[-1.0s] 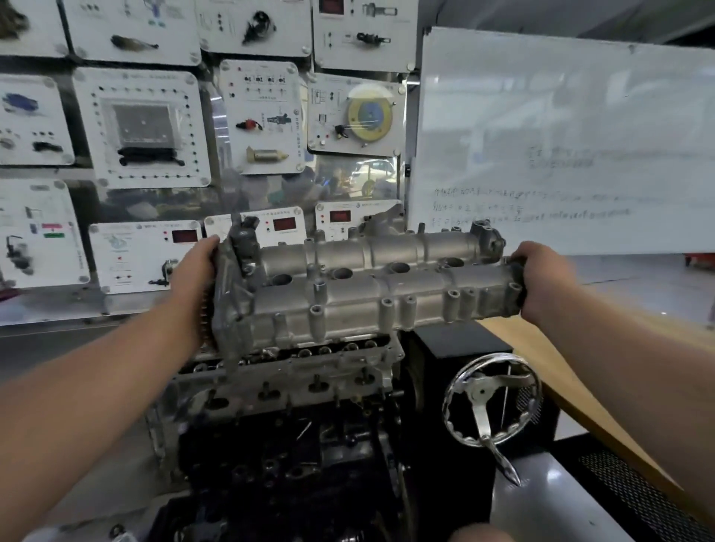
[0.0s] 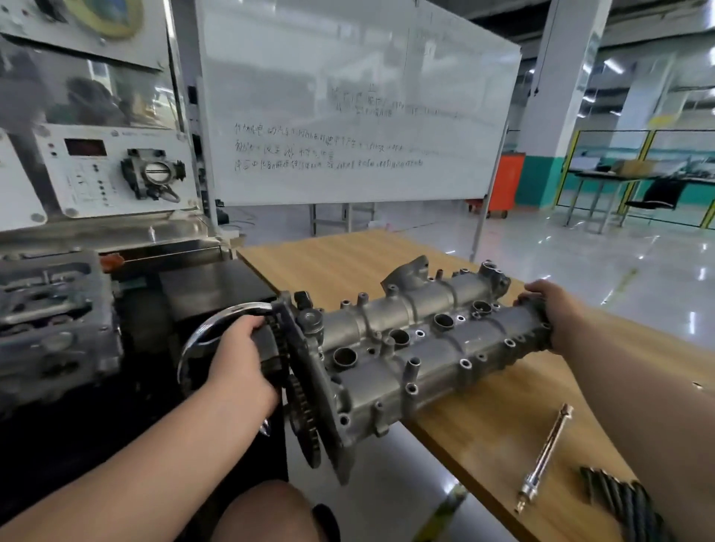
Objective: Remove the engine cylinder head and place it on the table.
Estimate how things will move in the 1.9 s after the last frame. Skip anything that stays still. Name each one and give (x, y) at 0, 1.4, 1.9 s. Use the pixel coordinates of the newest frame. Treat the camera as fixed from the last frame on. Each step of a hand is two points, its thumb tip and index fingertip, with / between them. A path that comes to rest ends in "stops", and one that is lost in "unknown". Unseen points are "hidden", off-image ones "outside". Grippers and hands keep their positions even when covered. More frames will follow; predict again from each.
gray metal cylinder head with camshaft gear: (408, 349) (399, 366) (405, 354)
left hand: (271, 315)/(287, 317) (297, 339)/(270, 343) (344, 339)/(287, 343)
right hand: (521, 288)/(518, 300) (439, 321)/(460, 313) (445, 344)/(442, 355)

